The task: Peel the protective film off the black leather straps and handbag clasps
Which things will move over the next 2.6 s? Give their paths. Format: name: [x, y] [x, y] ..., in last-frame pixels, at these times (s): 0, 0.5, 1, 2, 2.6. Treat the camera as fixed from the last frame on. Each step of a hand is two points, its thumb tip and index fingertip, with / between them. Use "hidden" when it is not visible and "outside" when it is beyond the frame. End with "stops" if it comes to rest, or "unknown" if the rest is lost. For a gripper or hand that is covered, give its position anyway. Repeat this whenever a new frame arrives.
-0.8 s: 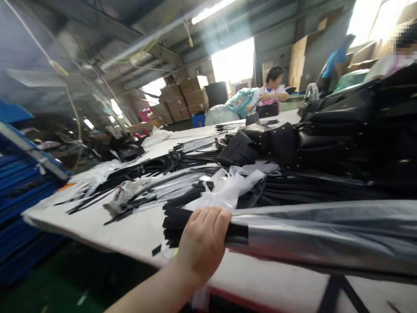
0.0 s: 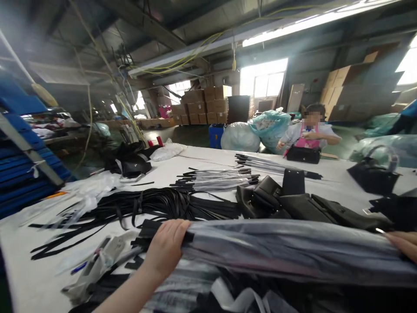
bundle of film-covered black straps: [280, 250] [218, 184] stops
bunch of white plastic film strips: hidden hidden [237, 229] [234, 231] [229, 277]
left hand: [174, 239]/[191, 226] [176, 184]/[172, 171] outside outside outside

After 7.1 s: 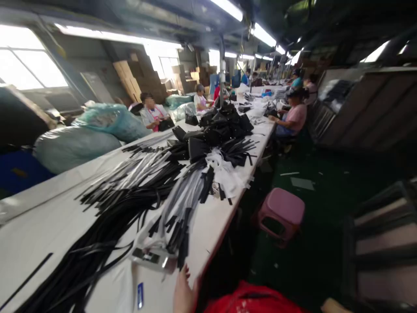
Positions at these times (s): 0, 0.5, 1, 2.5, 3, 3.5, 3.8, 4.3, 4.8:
single black leather strap: hidden hidden hidden [277, 205] [266, 180] [270, 149] [259, 145] [246, 145] [240, 148]
left hand: [205, 270]/[199, 261] [238, 237]/[236, 227] [236, 190]/[234, 190] unknown

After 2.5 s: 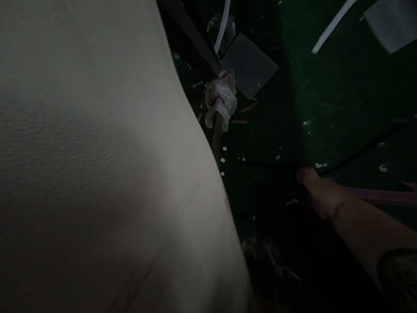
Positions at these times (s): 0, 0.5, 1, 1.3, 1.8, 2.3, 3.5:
single black leather strap: [332, 167] [318, 247] hidden hidden hidden hidden hidden
right hand: [286, 171]/[289, 168] [356, 264]/[328, 248] unknown

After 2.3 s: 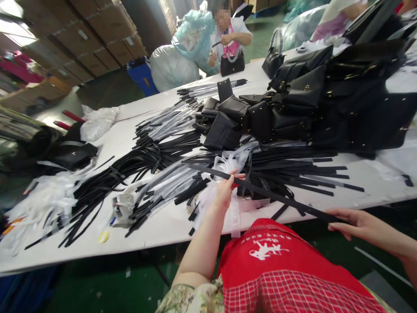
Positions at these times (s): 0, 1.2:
single black leather strap: [264, 192] [245, 176]
left hand: [235, 175]/[238, 171] [266, 143]/[264, 151]
right hand: [329, 226]/[321, 219] [281, 200]/[268, 189]

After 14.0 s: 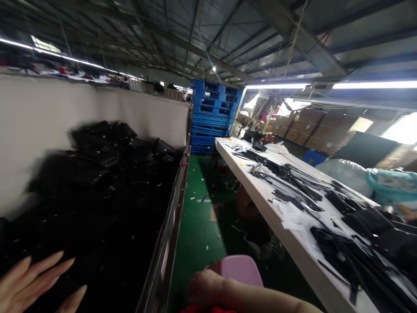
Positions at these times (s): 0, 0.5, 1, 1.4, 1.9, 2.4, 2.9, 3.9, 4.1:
black leather handbag: hidden hidden hidden hidden [126, 272] [120, 271] [113, 270] [114, 252] [116, 260]
right hand: [189, 307]/[189, 302] [165, 231]/[164, 234] [142, 220]/[142, 222] [121, 254]/[126, 254] unknown

